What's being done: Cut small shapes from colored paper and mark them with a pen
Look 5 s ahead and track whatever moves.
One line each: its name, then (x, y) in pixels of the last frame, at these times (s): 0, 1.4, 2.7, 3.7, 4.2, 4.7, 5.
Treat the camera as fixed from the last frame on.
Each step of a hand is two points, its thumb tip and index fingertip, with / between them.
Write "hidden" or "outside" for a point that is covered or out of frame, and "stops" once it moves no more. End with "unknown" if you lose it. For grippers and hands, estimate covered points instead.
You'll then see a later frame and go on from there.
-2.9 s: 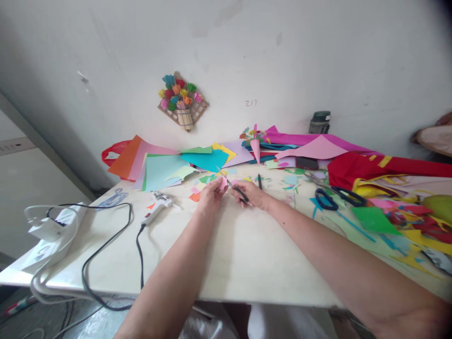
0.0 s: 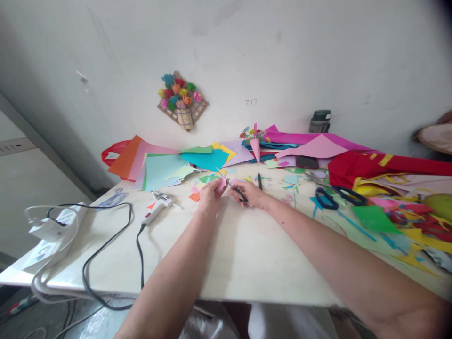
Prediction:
small black-handled scissors: (235, 188) (242, 177) (241, 182) (241, 187) stops
small pink paper piece: (222, 186) (233, 186) (230, 183) (225, 183) stops
left hand: (221, 179)/(218, 180) (231, 183)/(229, 185) (229, 181)/(227, 186) (228, 181)/(224, 187) (229, 182)/(225, 187) stops
right hand: (227, 195)/(232, 194) (235, 188)/(238, 180) (233, 189)/(236, 188) (237, 193)/(242, 195) stops

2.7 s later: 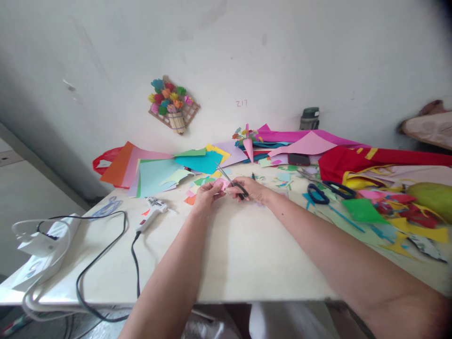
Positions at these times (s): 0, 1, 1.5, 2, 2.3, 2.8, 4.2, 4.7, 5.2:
right hand: (227, 191)/(230, 190) (231, 195)/(236, 196) (231, 196)/(238, 197) (232, 194)/(236, 196) (232, 194)/(237, 195) (232, 195)/(236, 196) (232, 196)/(236, 197) (232, 198)/(235, 197) (232, 196)/(232, 196)

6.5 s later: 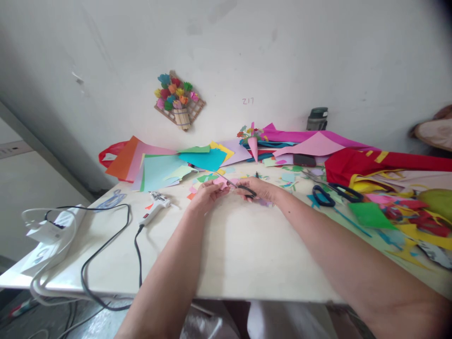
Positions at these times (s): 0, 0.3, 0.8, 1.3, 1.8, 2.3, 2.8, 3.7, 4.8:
small black-handled scissors: (237, 186) (236, 186) (237, 186) (237, 187) (237, 187) (236, 187) (236, 187) (236, 186) (242, 176)
small pink paper piece: (221, 182) (221, 182) (222, 184) (222, 186) (223, 186) (223, 186) (224, 186) (226, 186) (230, 185)
right hand: (233, 193)/(239, 193) (233, 192)/(237, 193) (234, 194)/(240, 195) (233, 194)/(238, 196) (233, 194)/(238, 196) (233, 193)/(238, 195) (234, 193)/(238, 195) (232, 195)/(236, 195) (237, 184)/(238, 179)

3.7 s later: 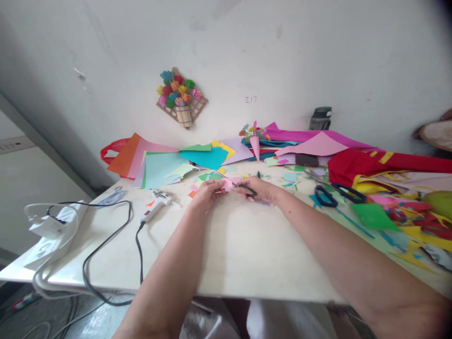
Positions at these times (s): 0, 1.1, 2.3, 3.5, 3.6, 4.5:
small black-handled scissors: (237, 185) (244, 175) (242, 175) (240, 181) (239, 181) (238, 184)
small pink paper piece: (227, 185) (232, 184) (230, 183) (222, 176) stops
right hand: (233, 193)/(238, 194) (239, 183)/(240, 178) (235, 184)/(236, 175) (231, 186)/(236, 187) (231, 186)/(236, 189) (231, 190)/(238, 192)

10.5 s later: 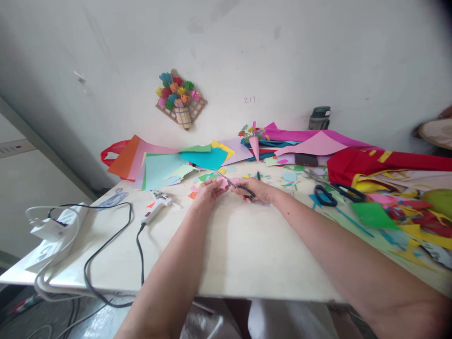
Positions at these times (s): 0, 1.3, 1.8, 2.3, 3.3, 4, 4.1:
small black-handled scissors: (237, 186) (238, 186) (238, 187) (238, 187) (237, 186) (242, 177) (242, 176)
right hand: (232, 192)/(235, 193) (233, 192)/(238, 194) (233, 192)/(239, 194) (233, 193)/(238, 194) (231, 194)/(238, 194) (235, 186)/(238, 179) (236, 185)/(238, 177)

